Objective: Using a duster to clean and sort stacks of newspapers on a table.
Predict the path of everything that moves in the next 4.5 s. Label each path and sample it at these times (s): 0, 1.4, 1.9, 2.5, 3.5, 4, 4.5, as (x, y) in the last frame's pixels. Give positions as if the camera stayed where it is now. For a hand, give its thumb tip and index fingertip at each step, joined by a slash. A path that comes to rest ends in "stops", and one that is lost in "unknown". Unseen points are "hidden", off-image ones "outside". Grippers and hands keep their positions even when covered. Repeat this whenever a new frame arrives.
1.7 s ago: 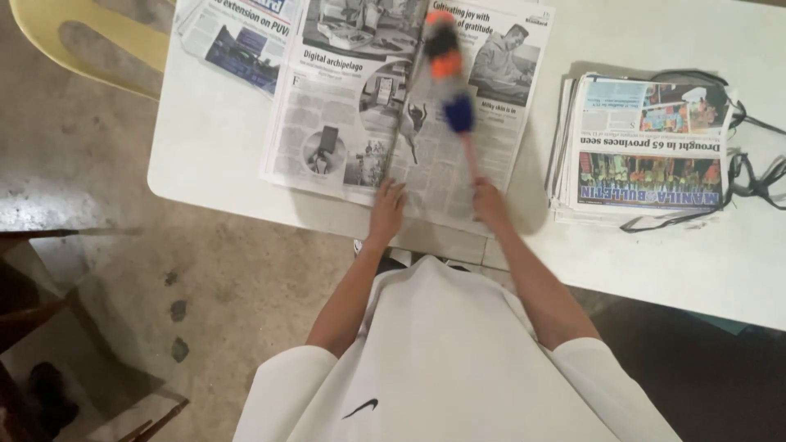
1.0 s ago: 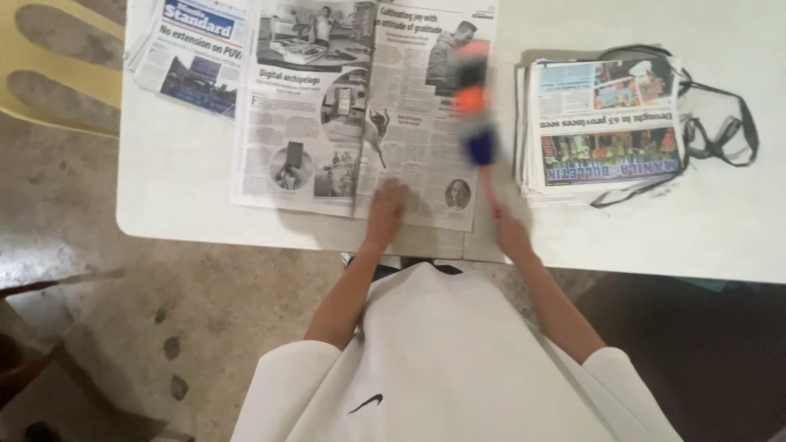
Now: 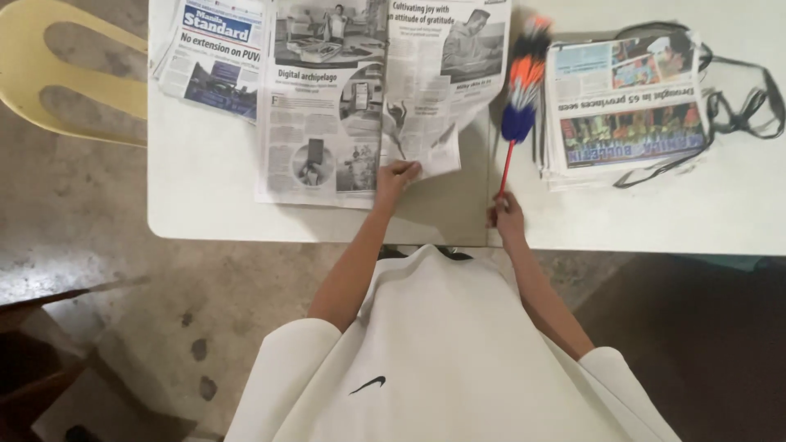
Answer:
orange, black and blue duster: (521, 107) (512, 89) (427, 64) (379, 96) (373, 115) (314, 119) (263, 100)
left hand: (420, 165)/(418, 162) (294, 149)/(294, 147) (294, 162)/(303, 161) (348, 174)/(351, 183) (311, 176)/(311, 170) (294, 198)/(291, 198) (304, 197)/(299, 183)
right hand: (501, 200)/(494, 199) (509, 171)/(500, 177) (430, 173)/(420, 172) (426, 211)/(423, 181) (438, 208)/(433, 179) (439, 203)/(432, 176) (444, 200)/(438, 177)

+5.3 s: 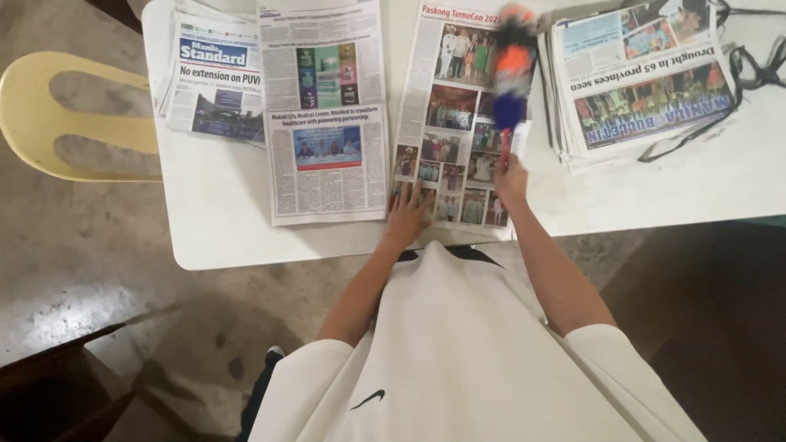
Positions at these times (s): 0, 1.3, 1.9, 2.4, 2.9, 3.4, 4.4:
orange, black and blue duster: (511, 92) (575, 104) (430, 96) (354, 121) (410, 118) (392, 116) (392, 116)
Manila Standard newspaper (2024 budget headline): (393, 117) (377, 114) (307, 125) (305, 123) (310, 132) (324, 134) (346, 116)
left hand: (430, 223)/(434, 193) (390, 183)/(392, 177) (305, 204)/(307, 210) (302, 228)/(299, 233) (251, 202)/(238, 198) (287, 188)/(285, 187) (315, 176)/(301, 157)
right hand: (497, 155)/(499, 161) (537, 182)/(530, 179) (455, 172)/(452, 165) (413, 172)/(405, 164) (437, 184)/(432, 185) (405, 210)/(397, 188) (399, 165)/(418, 148)

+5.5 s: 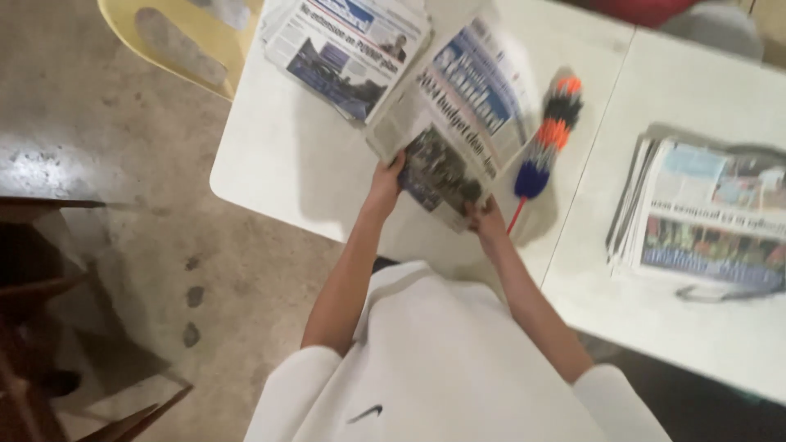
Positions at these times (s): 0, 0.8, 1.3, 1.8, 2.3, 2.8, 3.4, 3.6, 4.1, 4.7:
Manila Standard newspaper (2024 budget headline): (457, 123) (324, 51) (313, 43) (291, 46) stops
Manila Bulletin newspaper (drought headline): (720, 215) (720, 215) (720, 215) (720, 215) (720, 215) (761, 198) (741, 206) (712, 201) (677, 212) (714, 227)
stack of newspapers with black strap: (709, 215) (709, 215) (709, 215) (709, 215) (709, 215) (747, 199) (718, 208) (690, 204) (652, 211) (669, 221)
left hand: (405, 166)/(396, 141) (240, 68)/(227, 55) (276, 98)/(245, 59) (391, 139)/(394, 113) (569, 182)/(583, 169) (642, 140)/(653, 106) (601, 161)/(600, 140) (577, 173)/(574, 147) (554, 237)/(538, 204) (585, 219)/(551, 209)
right hand: (468, 190)/(477, 182) (339, 110)/(360, 87) (315, 131)/(345, 120) (441, 175)/(442, 165) (631, 254)/(672, 240) (649, 249)/(681, 268) (643, 248)/(690, 273) (632, 244)/(689, 256) (644, 250)/(697, 228) (684, 258)/(753, 272)

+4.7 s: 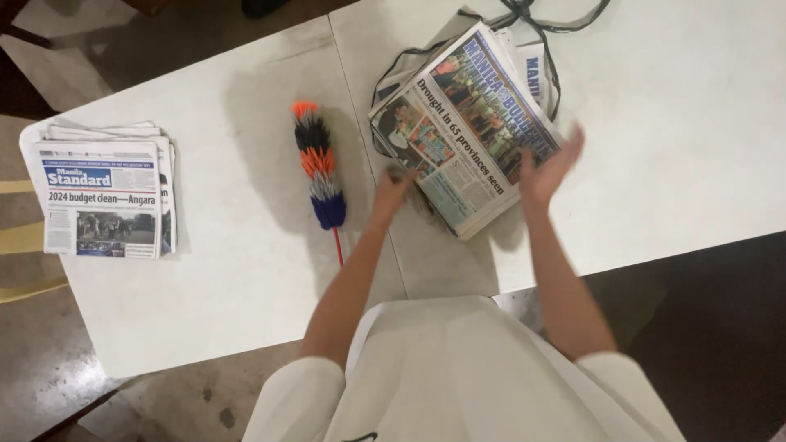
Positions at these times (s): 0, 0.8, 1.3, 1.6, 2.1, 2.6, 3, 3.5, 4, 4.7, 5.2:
orange, black and blue duster: (323, 187) (323, 187) (323, 187) (323, 187) (323, 187) (323, 187) (323, 187) (248, 203) (241, 274) (321, 184) (294, 121)
Manila Bulletin newspaper (drought headline): (467, 129) (474, 130) (473, 140) (465, 132) (548, 129) (433, 117) (284, 189) (253, 221) (262, 218) (265, 210) (227, 156)
stack of newspapers with black strap: (464, 131) (469, 133) (467, 141) (460, 137) (379, 171) stops
left hand: (418, 167)/(399, 171) (416, 115)/(374, 102) (423, 176)/(378, 188) (399, 177)/(371, 186) (383, 171)/(368, 159) (332, 203)/(314, 177) (213, 261)/(216, 258) (217, 287)/(225, 284) (217, 285)/(225, 290) (232, 288)/(228, 272) (182, 230)/(197, 228)
right hand: (521, 143)/(573, 122) (467, 204)/(484, 209) (535, 178)/(551, 164) (513, 176)/(542, 152) (591, 187)/(604, 183) (471, 193)/(469, 195) (345, 235)/(359, 222) (317, 281)/(314, 278) (330, 298)/(336, 286) (361, 264)/(357, 270) (335, 231)/(331, 237)

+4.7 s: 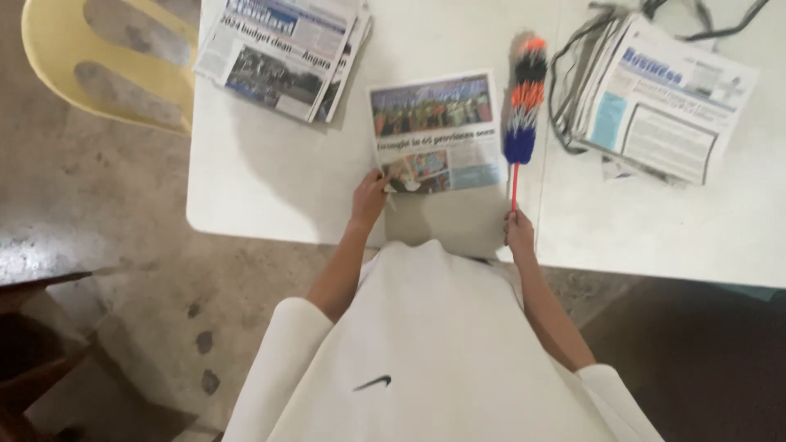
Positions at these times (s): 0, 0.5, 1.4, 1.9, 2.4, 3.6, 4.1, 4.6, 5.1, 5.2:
orange, black and blue duster: (522, 124) (585, 43) (546, 89) (538, 93) (530, 109) (527, 102) (467, 99) (504, 115) (544, 143) (545, 141)
Manila Bulletin newspaper (drought headline): (436, 135) (450, 65) (395, 125) (397, 128) (402, 159) (408, 148) (414, 138) (428, 127) stops
left hand: (384, 194)/(390, 176) (390, 115)/(396, 120) (418, 185)/(406, 163) (403, 179)/(402, 168) (392, 213)/(394, 209) (310, 192)/(306, 196) (319, 174)/(322, 172) (333, 181)/(315, 165) (341, 196)/(346, 160) (338, 183)/(346, 156)
right hand: (514, 215)/(505, 219) (552, 161)/(539, 167) (544, 194)/(540, 205) (534, 212)/(525, 220) (449, 186)/(442, 195) (521, 193)/(537, 183) (471, 193)/(461, 195) (505, 206)/(499, 209) (529, 232)/(523, 233) (531, 233)/(521, 235)

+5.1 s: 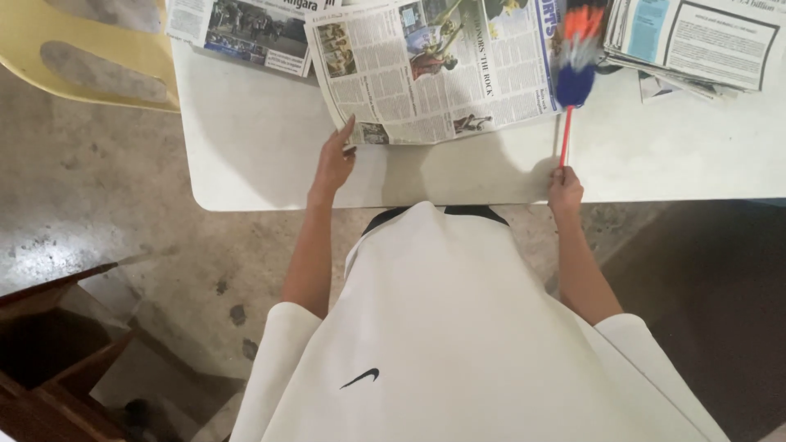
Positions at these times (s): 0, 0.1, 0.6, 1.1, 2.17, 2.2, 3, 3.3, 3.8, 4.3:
orange, black and blue duster: (578, 61) (580, 59) (684, 12) (377, 76) (584, 52) (585, 52) (599, 46) (583, 34) (492, 42) (408, 70)
Manila Bulletin newspaper (drought headline): (440, 69) (437, 67) (462, 19) (413, 64) (431, 80) (431, 81) (451, 86) (414, 93) (376, 85) (379, 77)
left hand: (352, 155)/(352, 114) (347, 141)/(352, 109) outside (298, 118)/(311, 125) (424, 176)/(429, 155) (430, 183)/(438, 156) (415, 131)/(418, 124) (325, 115)/(324, 103) (250, 137)/(251, 132) (233, 136)/(247, 136)
right hand: (561, 169)/(554, 171) (564, 169)/(553, 173) (594, 123)/(579, 129) (486, 154)/(473, 147) (573, 162)/(570, 161) (573, 163)/(572, 161) (574, 159)/(564, 160) (556, 137)/(546, 140) (517, 139)/(508, 139) (477, 158)/(474, 155)

